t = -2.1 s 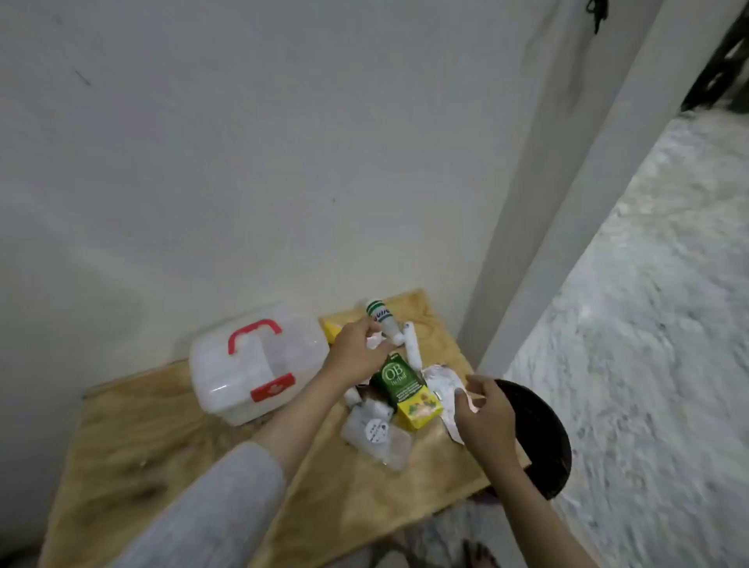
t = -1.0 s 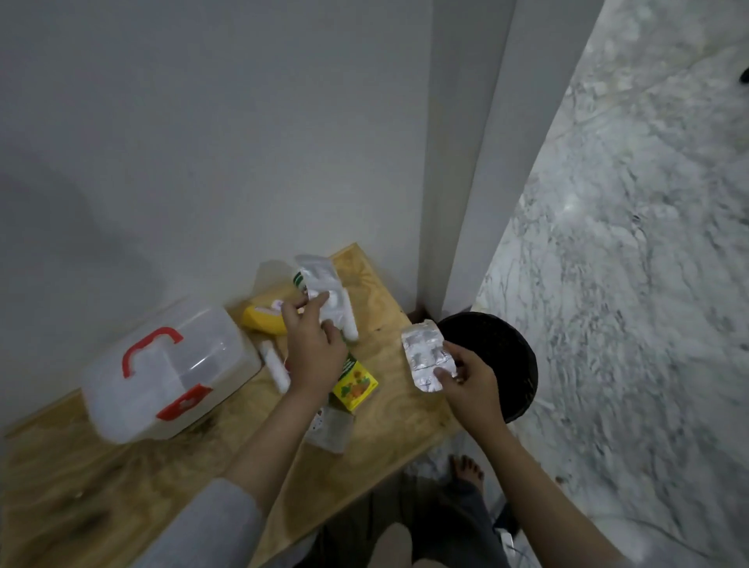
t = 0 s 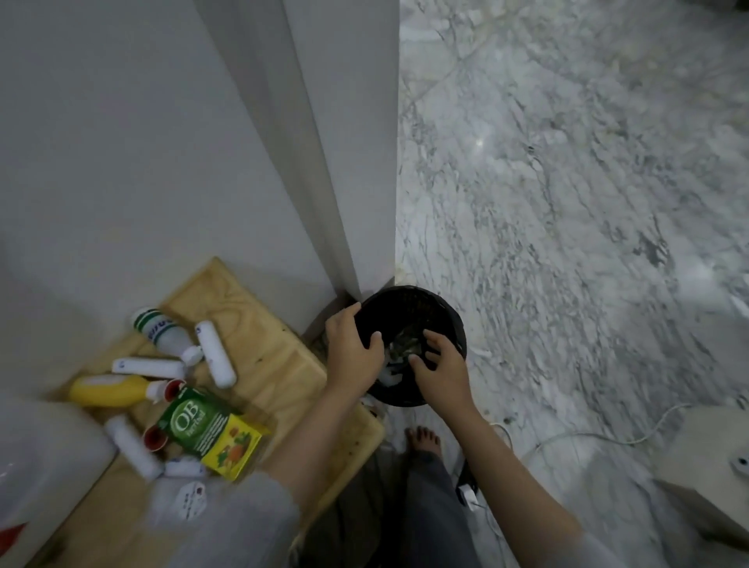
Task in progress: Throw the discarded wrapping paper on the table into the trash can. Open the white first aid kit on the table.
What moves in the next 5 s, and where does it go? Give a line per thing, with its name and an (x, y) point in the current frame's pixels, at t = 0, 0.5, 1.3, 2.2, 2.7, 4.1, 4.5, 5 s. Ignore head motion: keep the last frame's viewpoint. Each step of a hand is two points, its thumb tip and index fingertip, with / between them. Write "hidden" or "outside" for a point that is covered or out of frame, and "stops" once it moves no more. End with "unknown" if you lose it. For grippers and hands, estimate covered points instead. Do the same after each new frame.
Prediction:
white first aid kit with red latch: (41, 474) (41, 474) (41, 474) (41, 474) (41, 474) outside outside outside
left hand: (378, 326)/(357, 300) (55, 517)/outside outside outside outside outside outside outside
right hand: (411, 352)/(424, 329) (101, 476)/(73, 454) (4, 544)/outside (11, 550)/outside outside/(33, 514) outside outside outside

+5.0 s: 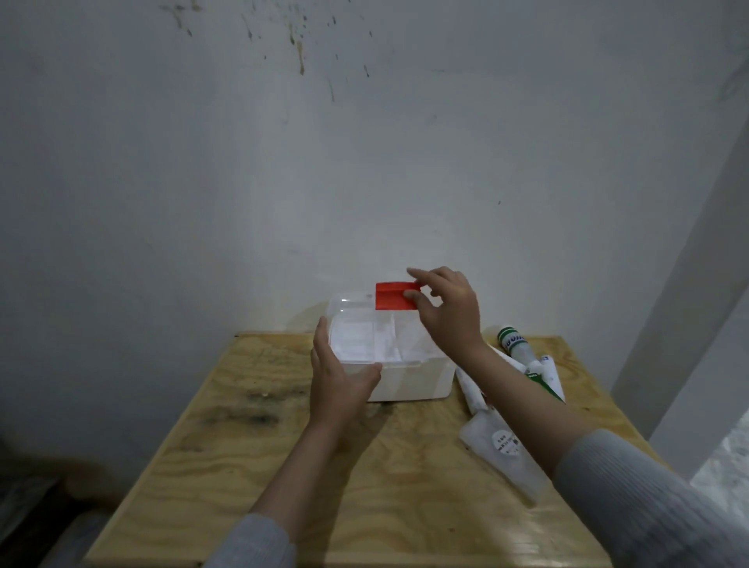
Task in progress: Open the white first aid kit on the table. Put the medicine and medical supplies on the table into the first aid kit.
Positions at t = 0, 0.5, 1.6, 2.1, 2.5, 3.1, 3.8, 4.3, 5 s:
green and yellow medicine box: (538, 383) (538, 383) (549, 414) (479, 330) (415, 344) (408, 351) stops
clear plastic case with round label: (506, 452) (506, 452) (506, 452) (506, 452) (506, 452) (506, 452) (514, 422) (432, 336) (404, 342)
left hand: (382, 365)/(325, 315) (383, 366)/(335, 326) stops
right hand: (408, 289)/(410, 272) (407, 224)/(407, 218) (543, 445)/(554, 424) (497, 342)/(495, 324) (417, 346)/(413, 337) (464, 365)/(462, 356) (538, 462)/(545, 434) (447, 333)/(449, 315) (402, 352)/(408, 331)

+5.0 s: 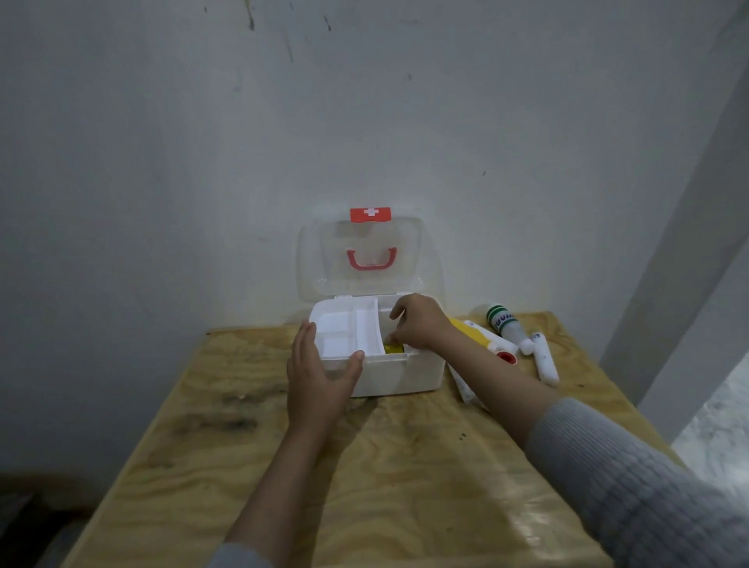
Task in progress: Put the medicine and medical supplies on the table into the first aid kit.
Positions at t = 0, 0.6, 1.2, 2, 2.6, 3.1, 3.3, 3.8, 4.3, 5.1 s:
white gauze roll: (503, 408) (503, 408) (504, 409) (336, 345) stops
yellow bottle with white cap: (472, 335) (472, 335) (472, 335) (472, 335) (472, 339) (470, 331) (473, 313) (428, 339) (409, 341) (400, 339)
right hand: (388, 341)/(393, 318) (464, 342)/(463, 330) (511, 421)/(509, 409) (363, 329)/(343, 324) (498, 347)/(493, 333) (489, 339)/(484, 333) (493, 318)/(492, 312) (443, 323)/(436, 309) (402, 331)/(403, 325) (517, 347)/(522, 335)

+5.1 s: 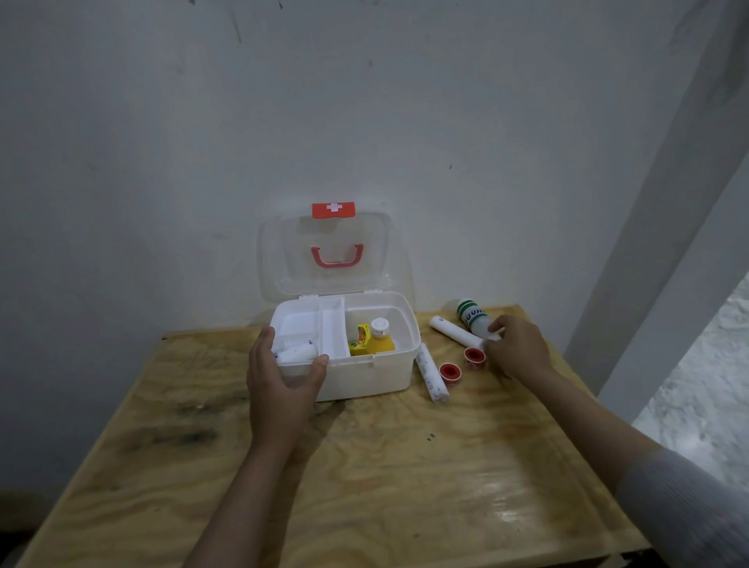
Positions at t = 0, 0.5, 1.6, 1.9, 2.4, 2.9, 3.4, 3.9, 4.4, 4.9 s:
white bottle with green label: (479, 321) (475, 300) (396, 334) stops
white gauze roll: (514, 358) (514, 358) (514, 358) (514, 358) (509, 360) (390, 302) (323, 335) (327, 331) stops
white gauze roll: (431, 372) (431, 372) (431, 372) (431, 372) (431, 372) (431, 372) (431, 372) (431, 372) (431, 372) (446, 346)
right hand: (485, 343)/(490, 330) (499, 284)/(500, 283) (405, 312)/(402, 308) (499, 335)/(498, 329) (505, 367)/(506, 363) (405, 314)/(407, 307) (327, 335)/(331, 329) (334, 336)/(339, 344) (444, 370)/(443, 366) (457, 366)/(461, 360)

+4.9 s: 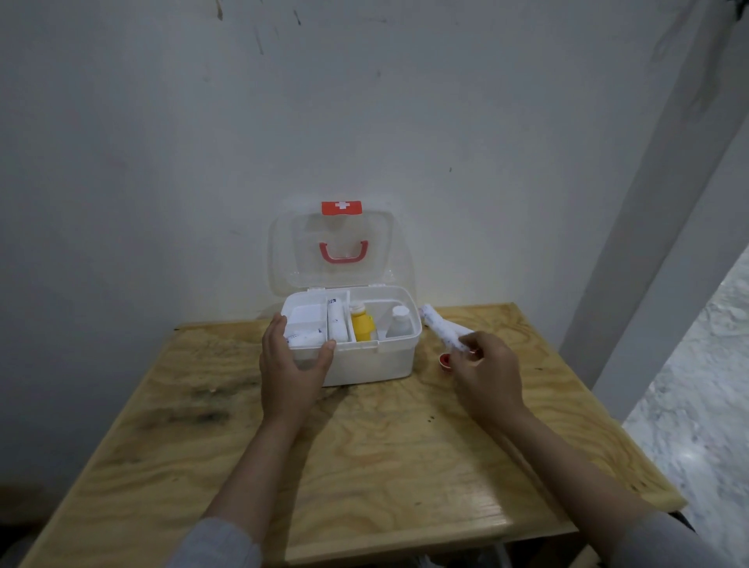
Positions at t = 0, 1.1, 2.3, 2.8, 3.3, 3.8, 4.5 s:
white gauze roll: (446, 330) (452, 310) (394, 308) (387, 308) (386, 301) hidden hidden
white gauze roll: (461, 330) (447, 324) (383, 312) (366, 297) stops
right hand: (456, 353)/(459, 347) (458, 331)/(464, 327) (407, 292)/(397, 294) (407, 300)/(413, 293) (398, 302)/(401, 292) (361, 306)/(355, 294) (376, 318)/(376, 304)

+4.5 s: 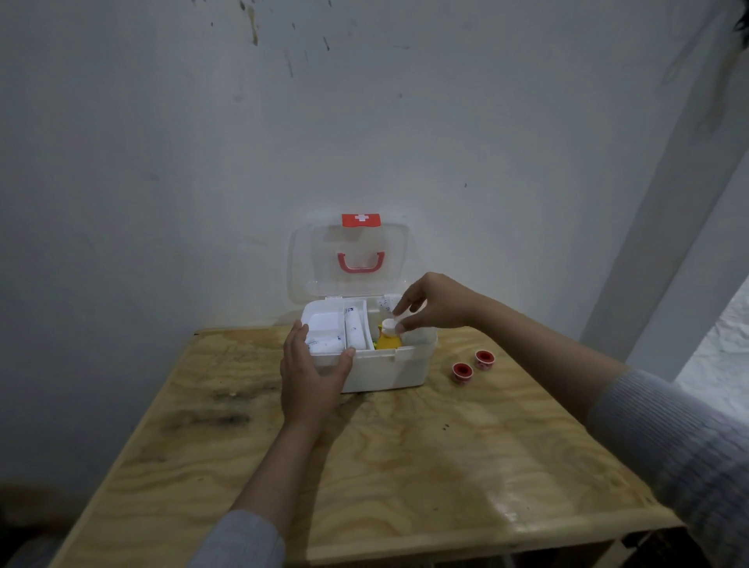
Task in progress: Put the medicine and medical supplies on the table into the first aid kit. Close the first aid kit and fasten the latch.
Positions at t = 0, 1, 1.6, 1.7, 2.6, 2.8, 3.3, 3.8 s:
small red tape roll: (462, 372) (459, 370) (333, 302) (323, 312) (314, 322) stops
small red tape roll: (485, 360) (480, 363) (354, 292) (340, 302) (331, 314) stops
left hand: (349, 351)/(305, 323) (347, 350)/(306, 324) (352, 349)/(304, 320) (352, 348)/(305, 319) (353, 348)/(306, 319) (353, 349)/(306, 319) (345, 346)/(284, 298) (335, 349)/(328, 318)
right hand: (395, 327)/(394, 313) (467, 377)/(462, 369) (335, 306)/(338, 297) (324, 317)/(326, 309) (368, 238)/(367, 216) (371, 235)/(369, 220) (389, 320)/(384, 303) (376, 359)/(382, 332)

